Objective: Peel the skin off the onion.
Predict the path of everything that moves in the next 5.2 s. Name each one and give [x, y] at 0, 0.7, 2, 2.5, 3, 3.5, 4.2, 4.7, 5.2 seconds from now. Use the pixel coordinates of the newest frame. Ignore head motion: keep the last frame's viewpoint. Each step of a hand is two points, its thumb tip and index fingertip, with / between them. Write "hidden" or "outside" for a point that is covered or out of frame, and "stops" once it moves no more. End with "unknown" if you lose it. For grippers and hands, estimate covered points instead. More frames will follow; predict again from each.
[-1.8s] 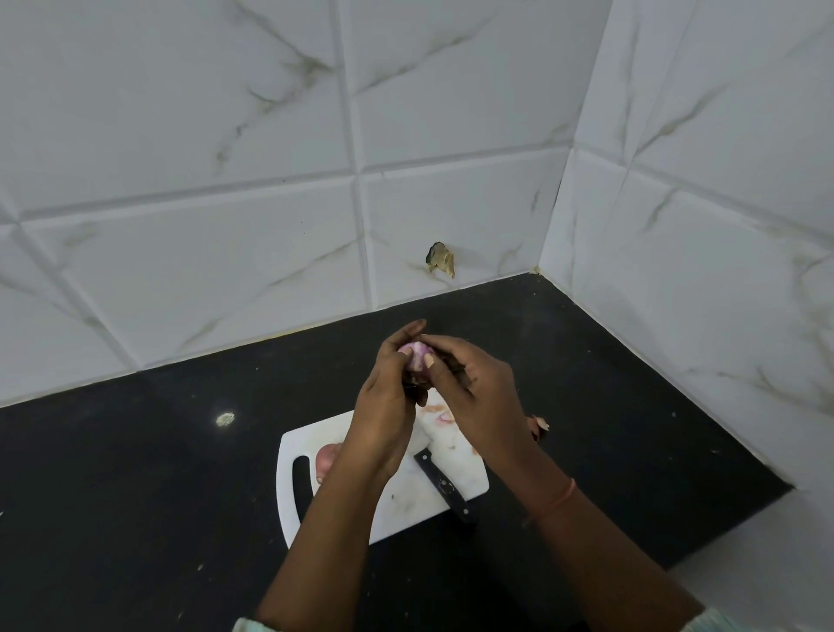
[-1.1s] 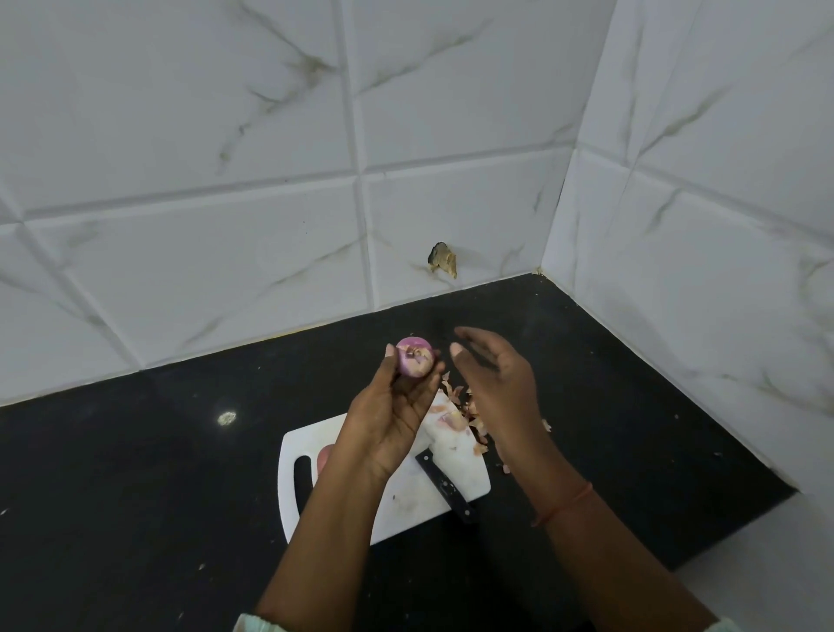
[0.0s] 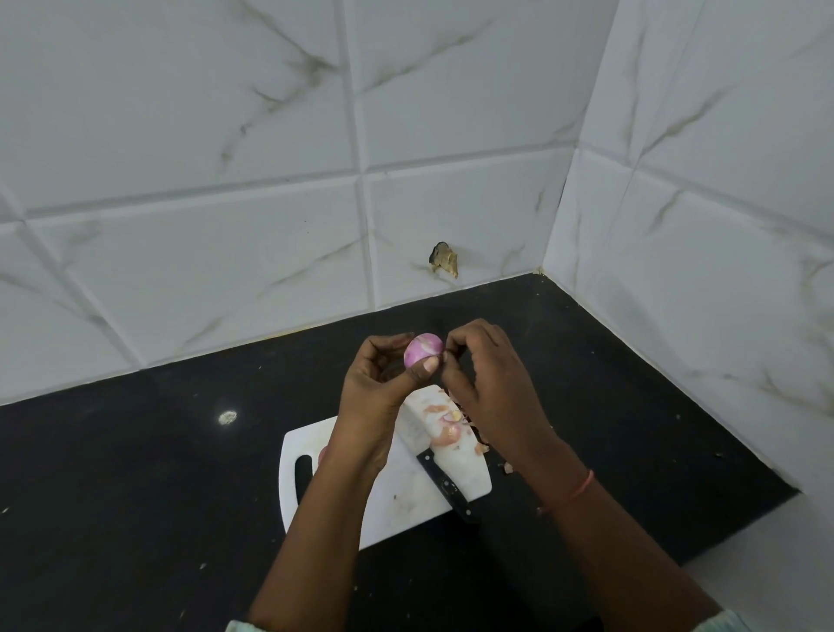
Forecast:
left hand: [441, 367]/[414, 341] [429, 359]/[413, 340] [408, 348]/[424, 345] [396, 335]/[425, 351] [397, 332]/[422, 329] [419, 347]/[420, 330] [403, 356]/[415, 343] stops
right hand: [443, 355]/[449, 353] [442, 354]/[444, 351] [440, 353]/[442, 349] [440, 344]/[430, 327] [443, 343]/[440, 320] [442, 347]/[440, 344] [504, 337]/[494, 329] [451, 349]/[450, 348] [446, 351]/[446, 352]

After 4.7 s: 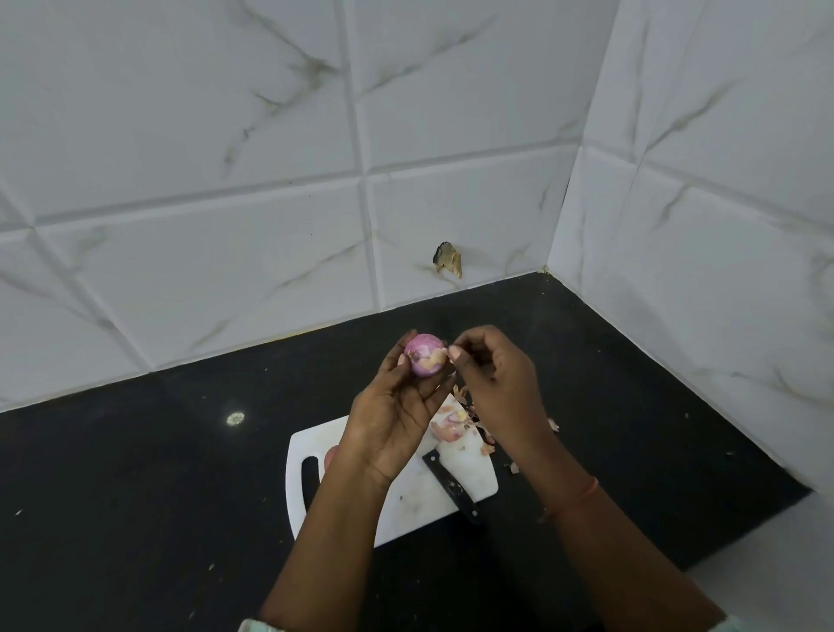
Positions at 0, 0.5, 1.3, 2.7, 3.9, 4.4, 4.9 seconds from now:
left hand: [411, 361]/[422, 342] [407, 358]/[420, 339] [410, 351]/[421, 324] [399, 338]/[425, 333] [420, 351]/[421, 338] [404, 336]/[434, 344] [401, 339]/[417, 333]
right hand: [455, 350]/[454, 348] [450, 351]/[449, 353] [442, 353]/[448, 326] [441, 359]/[436, 337] [452, 354]/[445, 347] stops

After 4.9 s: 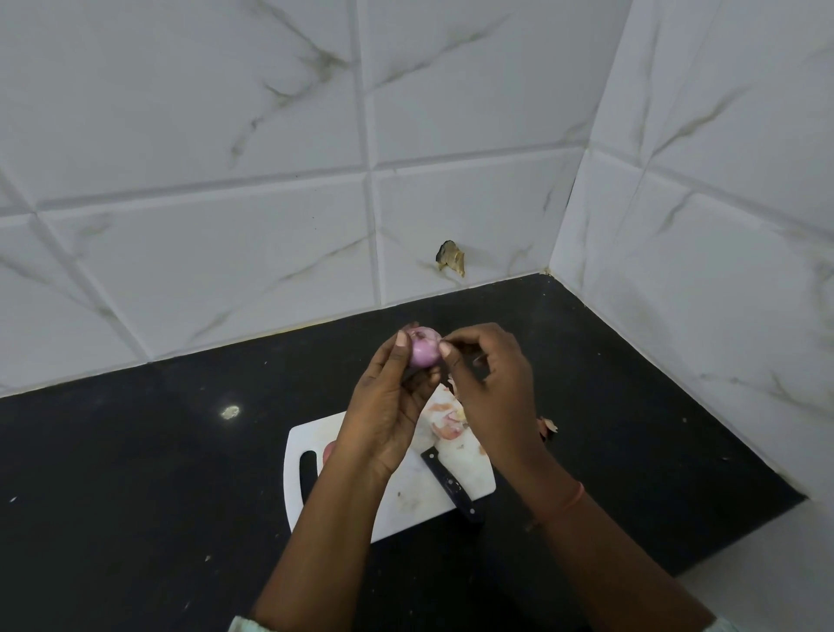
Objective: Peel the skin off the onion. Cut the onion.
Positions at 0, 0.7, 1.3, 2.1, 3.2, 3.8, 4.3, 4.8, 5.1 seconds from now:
purple peeled onion: [424, 347] [423, 347] [426, 353] [426, 357] [416, 354] [340, 435] [370, 445] [381, 451] [381, 451]
small reddish onion: [330, 453] [330, 453] [330, 453] [330, 453] hidden hidden hidden [350, 451] [345, 420]
black-handled kitchen knife: [431, 455] [431, 455] [431, 455] [431, 455] [431, 455] [418, 440] [490, 414] [495, 394] [482, 398]
pile of onion skin scraps: [448, 421] [448, 421] [448, 421] [448, 421] [448, 421] [448, 421] [502, 417] [507, 413] [509, 411]
left hand: [406, 335]/[421, 330] [412, 346]/[417, 328] [411, 354]/[422, 332] [413, 341]/[442, 345] [412, 350]/[420, 326] [351, 424]/[349, 423] [393, 448]/[376, 427] [364, 468]/[364, 428] [359, 432]/[347, 397]
right hand: [444, 348]/[448, 342] [478, 343]/[461, 329] [463, 340]/[460, 336] [446, 352]/[446, 334] [460, 352]/[464, 356] [413, 463]/[416, 430] [500, 439]/[498, 403] [489, 413]/[489, 411] [475, 422]/[476, 429]

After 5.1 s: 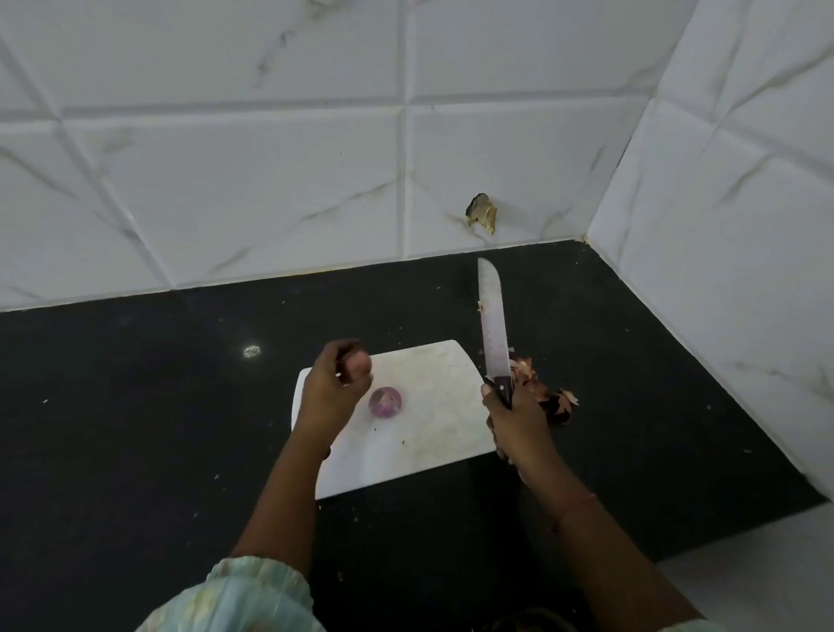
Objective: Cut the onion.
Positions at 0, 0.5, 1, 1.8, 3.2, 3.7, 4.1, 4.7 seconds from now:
small reddish onion: [356, 365] [458, 362] [461, 375] [462, 377] [462, 377] [454, 370] stops
black-handled kitchen knife: [498, 358] [554, 351] [496, 374] [488, 373] [483, 384] [510, 364] [533, 358] [483, 378]
left hand: [369, 378]/[359, 343] [468, 360]/[461, 350] [472, 387]/[462, 359] [469, 390]/[465, 364] [474, 391]/[462, 364] [468, 377]/[448, 357] [464, 386]/[456, 364] [457, 379]/[449, 364]
right hand: [487, 383]/[488, 390] [546, 383]/[543, 395] [501, 397]/[501, 397] [493, 391]/[496, 388] [482, 408]/[492, 418] [514, 392]/[523, 399] [530, 386]/[536, 398] [488, 396]/[493, 401]

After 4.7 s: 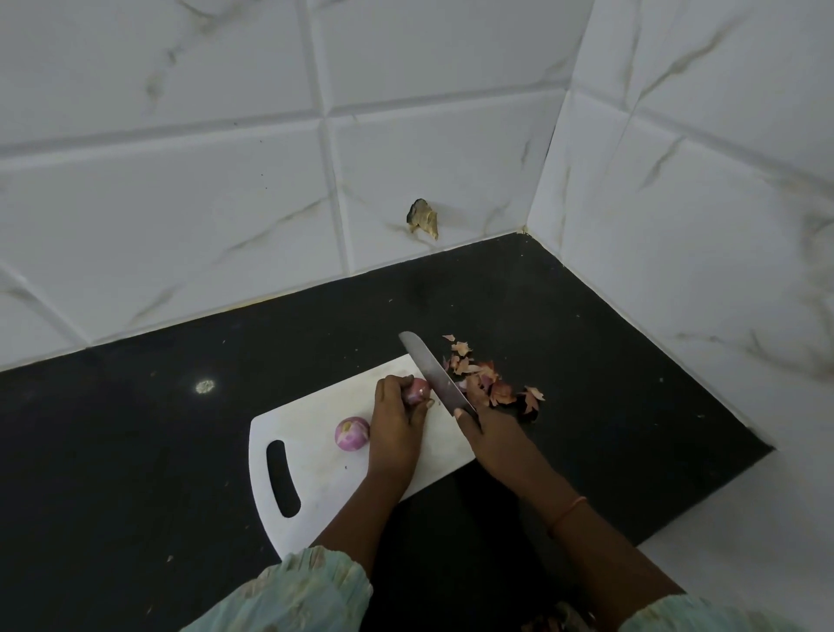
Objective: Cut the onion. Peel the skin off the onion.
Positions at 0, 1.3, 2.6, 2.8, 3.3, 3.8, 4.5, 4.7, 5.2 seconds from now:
small reddish onion: [416, 392] [425, 393] [421, 392] [417, 392] [399, 364] [399, 381] [420, 364] [419, 366] [453, 367]
black-handled kitchen knife: [448, 392] [441, 381] [441, 390] [440, 391] [445, 392] [494, 369] [443, 405] [435, 422] [443, 428]
left hand: [422, 396]/[412, 382] [428, 394]/[426, 387] [426, 398]/[417, 376] [420, 397]/[408, 376] [384, 360]/[395, 360] [389, 370]/[411, 368] [412, 354]/[427, 357] [415, 352]/[430, 350] [454, 324]/[464, 341]
right hand: [457, 409]/[462, 412] [446, 397]/[449, 386] [447, 410]/[457, 408] [451, 412]/[458, 408] [453, 403]/[461, 396] [497, 394]/[504, 397] [449, 425]/[462, 396] [441, 436]/[451, 420] [459, 349]/[458, 338]

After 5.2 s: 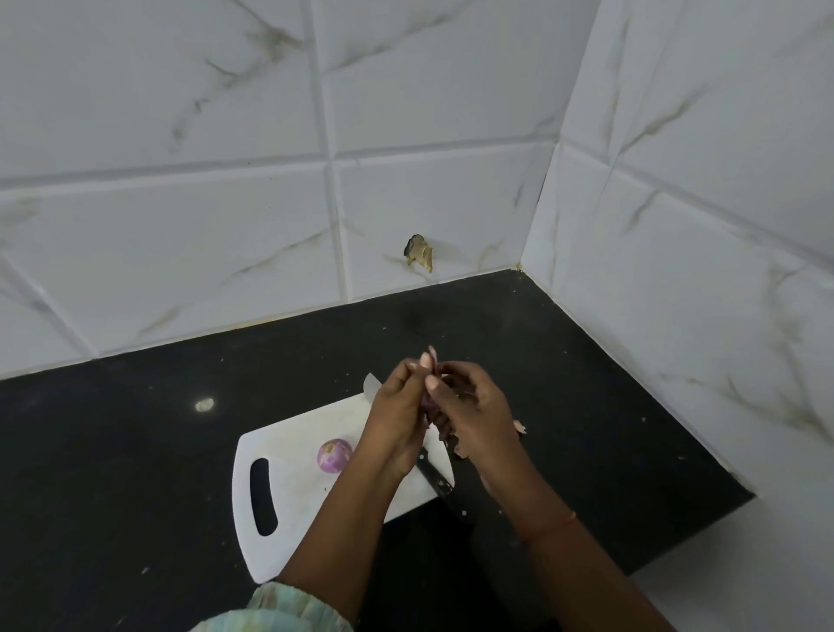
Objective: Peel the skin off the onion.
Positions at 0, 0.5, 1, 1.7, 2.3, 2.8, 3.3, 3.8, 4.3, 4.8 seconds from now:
small reddish onion: [429, 394] [458, 363] [434, 366] [449, 353] [449, 342] [453, 334] [459, 341] [453, 344] [448, 341] [445, 342]
large pinkish piece of onion skin: [427, 361] [478, 329] [500, 344] [478, 492] stops
left hand: [431, 353]/[440, 370] [459, 344]/[463, 346] [429, 352]/[450, 355] [455, 345]/[460, 343] [432, 329]/[472, 342] [445, 331]/[477, 338] [451, 331]/[471, 332] [439, 327]/[463, 331] [459, 341]/[449, 328] [445, 347]/[438, 324]
right hand: [434, 376]/[435, 366] [475, 344]/[471, 339] [507, 352]/[502, 344] [464, 358]/[464, 341] [494, 366]/[498, 361] [462, 330]/[462, 325] [470, 333]/[465, 338] [464, 328]/[458, 332] [465, 336]/[465, 335] [489, 331]/[478, 336]

